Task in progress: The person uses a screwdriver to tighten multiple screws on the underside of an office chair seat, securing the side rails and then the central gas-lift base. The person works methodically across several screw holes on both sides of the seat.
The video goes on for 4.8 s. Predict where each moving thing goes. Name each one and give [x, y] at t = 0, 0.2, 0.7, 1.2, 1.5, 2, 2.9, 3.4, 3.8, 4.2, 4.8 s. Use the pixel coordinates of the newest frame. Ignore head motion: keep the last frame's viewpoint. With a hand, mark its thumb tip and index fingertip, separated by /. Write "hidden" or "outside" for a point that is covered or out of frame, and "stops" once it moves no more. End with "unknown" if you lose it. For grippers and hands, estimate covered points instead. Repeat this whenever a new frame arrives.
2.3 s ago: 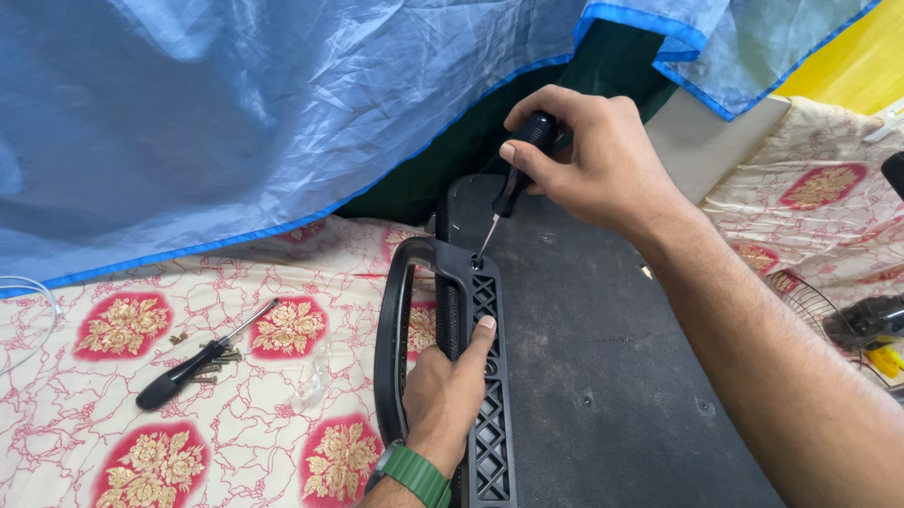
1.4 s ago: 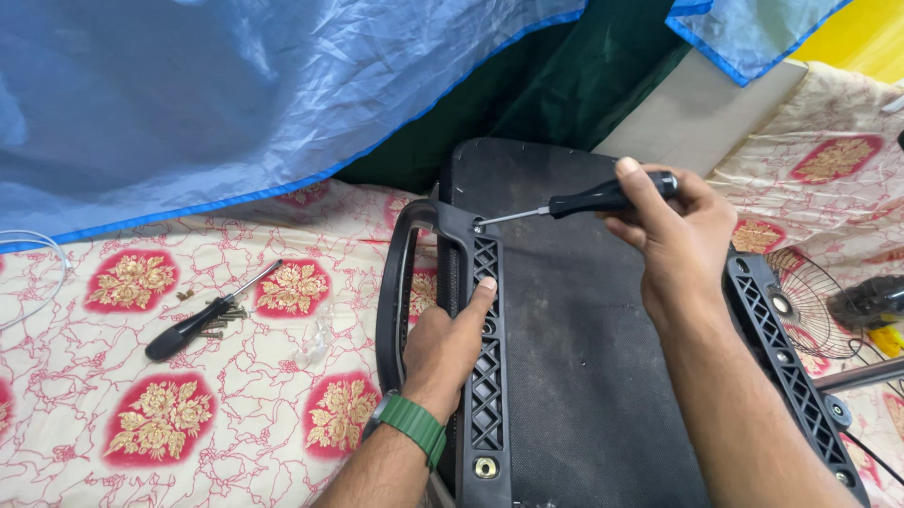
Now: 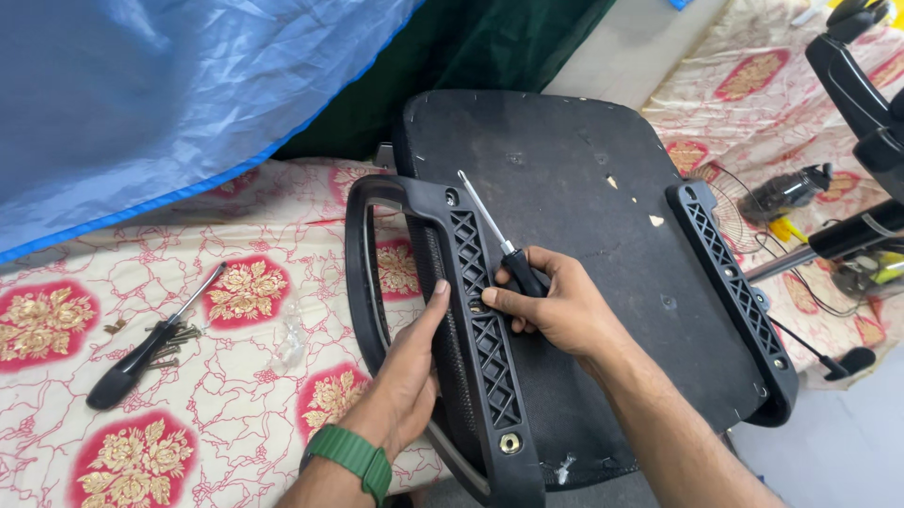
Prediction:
black-handled screwdriver: [508, 254] [507, 258] [520, 251] [525, 250] [525, 253] [491, 275] [481, 283] [498, 281] [494, 281] [494, 294] [541, 202]
black plastic lattice armrest: [449, 317] [444, 319] [444, 308] [452, 302] [453, 303] [446, 297] [439, 294] [439, 290] [438, 305] [447, 315] [467, 324]
left hand: [444, 284]/[480, 300] [446, 310]/[469, 311] [454, 327]/[473, 323] [463, 326]/[478, 317] [464, 324]/[478, 313] [443, 309]/[466, 299] [437, 305]/[456, 306] [438, 295]/[458, 299] [464, 305]/[467, 311] [479, 324]/[471, 317] [498, 325]/[489, 326]
right hand: [484, 299]/[500, 288] [479, 298]/[490, 281] [485, 305]/[489, 269] [493, 310]/[493, 266] [492, 308]/[494, 263] [445, 312]/[503, 273] [452, 313]/[490, 276] [456, 308]/[483, 307] [480, 316]/[482, 284] [487, 329]/[483, 285] [567, 227]/[562, 185]

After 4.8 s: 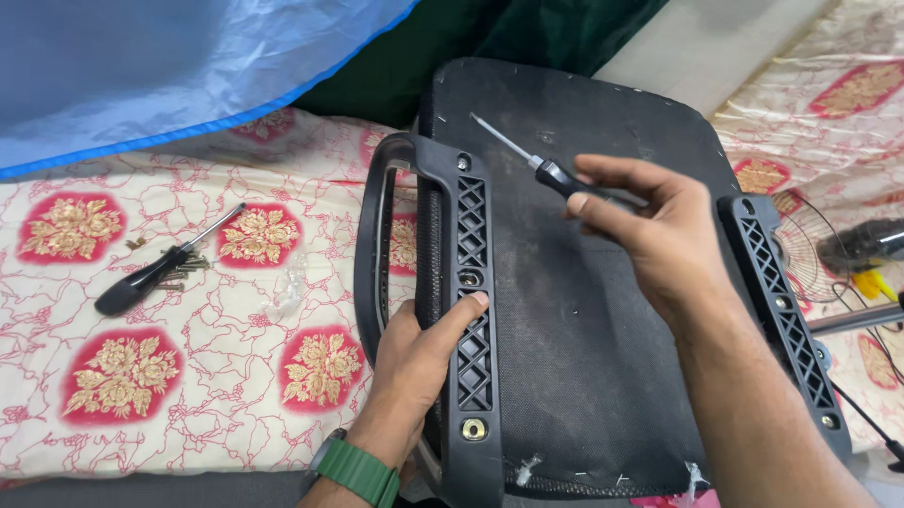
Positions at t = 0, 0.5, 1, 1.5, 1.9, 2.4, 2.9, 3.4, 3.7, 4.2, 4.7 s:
black-handled screwdriver: [554, 175] [575, 80] [551, 72] [521, 65] [525, 65] [514, 57] [508, 50] [492, 50] [502, 58] [506, 57] [509, 61]
left hand: [476, 299]/[473, 303] [488, 298]/[476, 309] [487, 289]/[460, 308] [478, 290]/[459, 301] [483, 287]/[459, 302] [480, 289]/[450, 300] [476, 284]/[458, 295] [481, 284]/[453, 302] [485, 286]/[457, 303] [482, 286]/[458, 304] [481, 285]/[455, 297]
right hand: [577, 207]/[583, 162] [581, 44]/outside [546, 40]/outside [531, 67]/[541, 31] [516, 29]/[571, 12] [541, 63]/[532, 19] [497, 4]/[543, 8] [492, 48]/[479, 7] [530, 59]/[492, 18] [530, 47]/[532, 19] [513, 38]/outside

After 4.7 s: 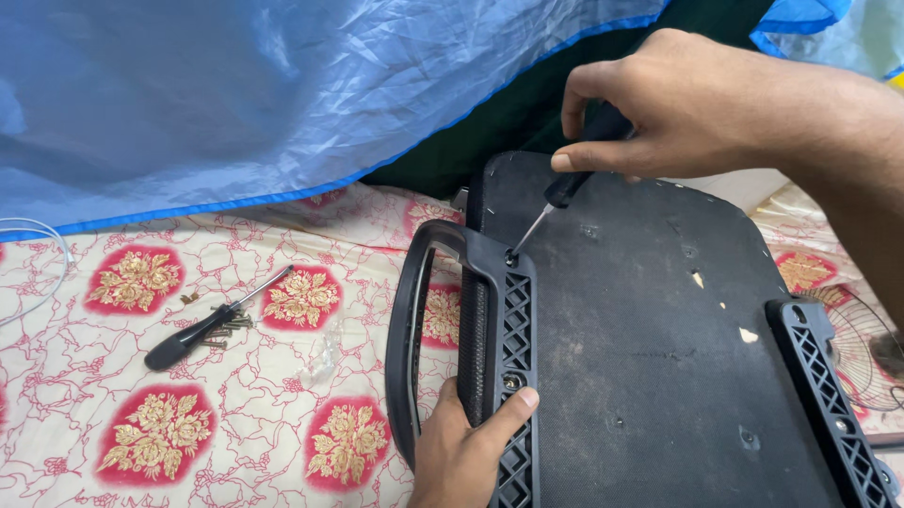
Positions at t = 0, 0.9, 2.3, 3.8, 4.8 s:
black-handled screwdriver: [573, 176] [580, 188] [578, 195] [575, 244] [339, 336]
black plastic lattice armrest: [482, 381] [484, 380] [486, 378] [480, 379] [495, 344]
left hand: [529, 386]/[495, 388] [535, 384]/[502, 392] [537, 386]/[499, 387] [530, 385]/[490, 370] [524, 389]/[501, 377]
right hand: [581, 161]/[601, 123] [584, 183]/[588, 163] [564, 187]/[602, 183] [583, 249]/[579, 229] [351, 353]/[354, 324]

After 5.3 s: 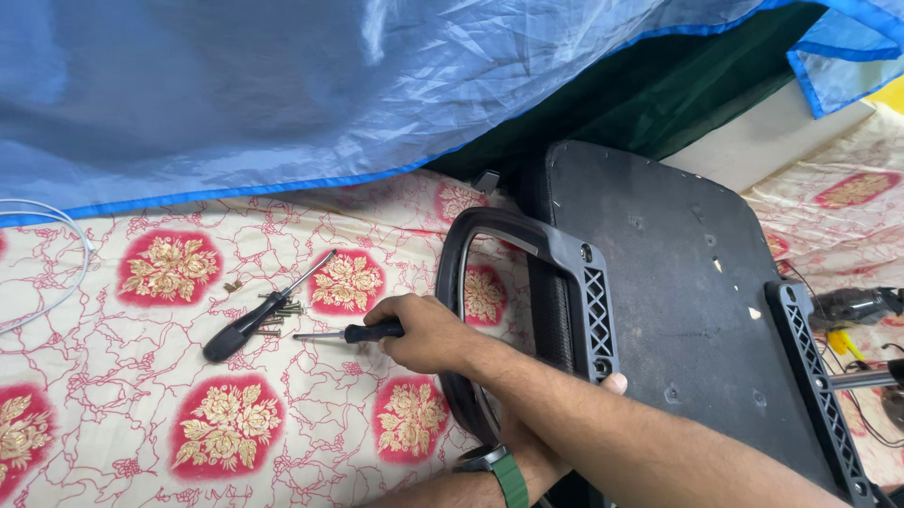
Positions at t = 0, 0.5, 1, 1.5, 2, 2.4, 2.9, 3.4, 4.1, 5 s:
black-handled screwdriver: [360, 333] [355, 332] [354, 334] [414, 324] [522, 320] [667, 345] [749, 392] [744, 414] [754, 424] [756, 418]
black plastic lattice armrest: [558, 346] [562, 348] [558, 351] [563, 349] [551, 368] [549, 366] [544, 366] stops
small metal screw: hidden [274, 333] [272, 336] [341, 320] [431, 302] [529, 305] [592, 337] [585, 351] [588, 368] [587, 363]
left hand: [625, 390]/[630, 411] [626, 389]/[643, 420] [634, 388]/[639, 420] [627, 400]/[582, 417] [615, 394]/[549, 386] [607, 389]/[526, 383] [601, 384]/[525, 381] [597, 380]/[528, 383] [599, 382]/[526, 380] [595, 373]/[524, 372]
right hand: [391, 345]/[373, 321] [381, 347]/[367, 322] [381, 349]/[366, 323] [435, 341]/[420, 311] [550, 341]/[529, 316] [717, 375]/[693, 347] [806, 422]/[786, 402] [796, 444]/[780, 420] [800, 452]/[782, 437] [807, 448]/[782, 429]

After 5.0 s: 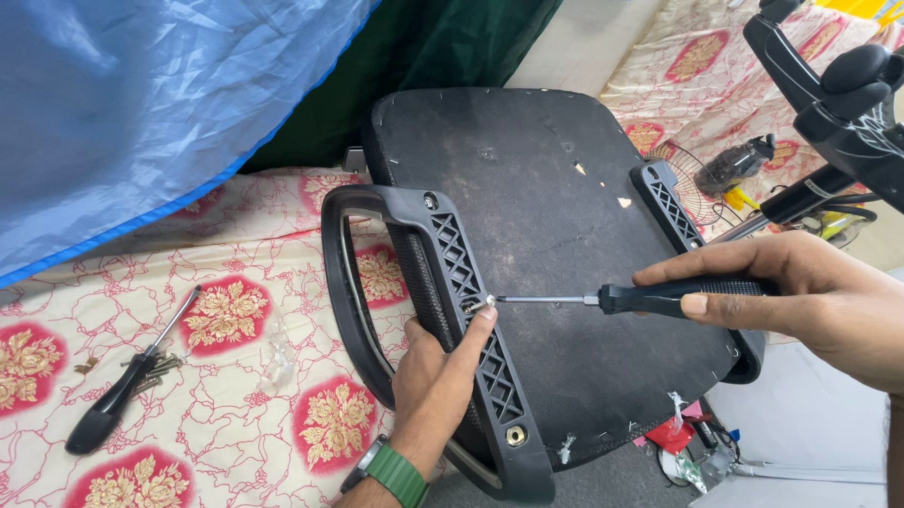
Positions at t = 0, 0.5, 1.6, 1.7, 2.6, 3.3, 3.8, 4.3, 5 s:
black-handled screwdriver: [638, 298] [628, 294] [621, 291] [622, 293] [609, 291] [619, 252] [598, 225] [591, 228] [572, 235]
left hand: [487, 312]/[436, 331] [489, 316]/[436, 334] [491, 316]/[438, 335] [491, 316]/[439, 336] [489, 308]/[440, 333] [486, 310]/[435, 335] [489, 312]/[435, 337] [493, 314]/[433, 336] [484, 312]/[438, 264]
right hand: [680, 311]/[664, 298] [665, 302]/[658, 291] [654, 298]/[635, 284] [657, 300]/[644, 287] [639, 301]/[621, 282] [645, 243]/[643, 188] [626, 212]/[637, 132] [619, 215]/[626, 145] [586, 231]/[595, 153]

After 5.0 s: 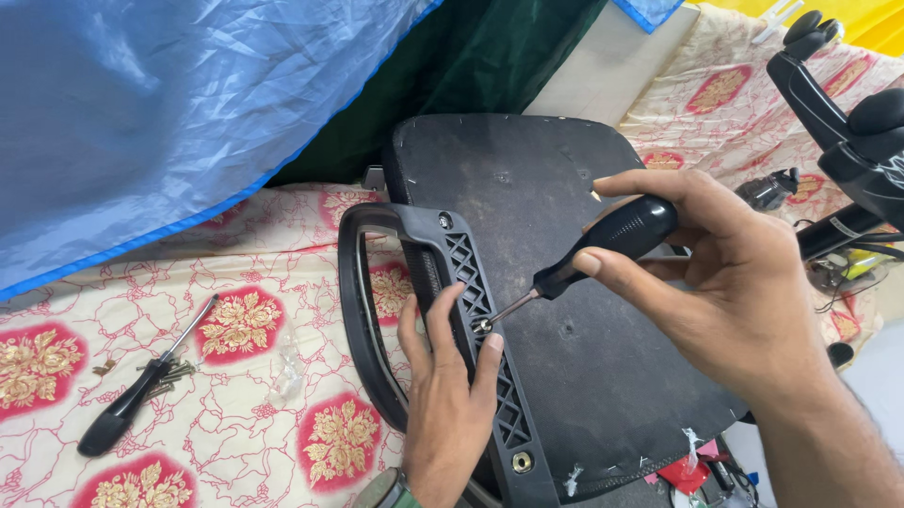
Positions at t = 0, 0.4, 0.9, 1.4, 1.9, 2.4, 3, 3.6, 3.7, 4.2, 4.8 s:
black-handled screwdriver: [579, 264] [568, 260] [566, 269] [560, 263] [559, 269] [561, 261] [556, 258] [549, 257] [546, 259] [555, 254] [545, 256]
left hand: [491, 335]/[448, 285] [494, 338]/[466, 289] [491, 326]/[473, 298] [485, 329]/[469, 302] [482, 330]/[465, 303] [485, 325]/[467, 305] [489, 330]/[470, 309] [481, 330]/[475, 302] [479, 330]/[475, 302] [486, 333]/[471, 307] [484, 335]/[466, 306]
right hand: [593, 261]/[604, 186] [566, 242]/[586, 169] [575, 260]/[606, 169] [556, 254]/[572, 173] [558, 262]/[572, 188] [581, 258]/[588, 155] [557, 256]/[589, 137] [564, 250]/[562, 170] [562, 250]/[558, 175] [572, 241]/[574, 155] [573, 254]/[569, 156]

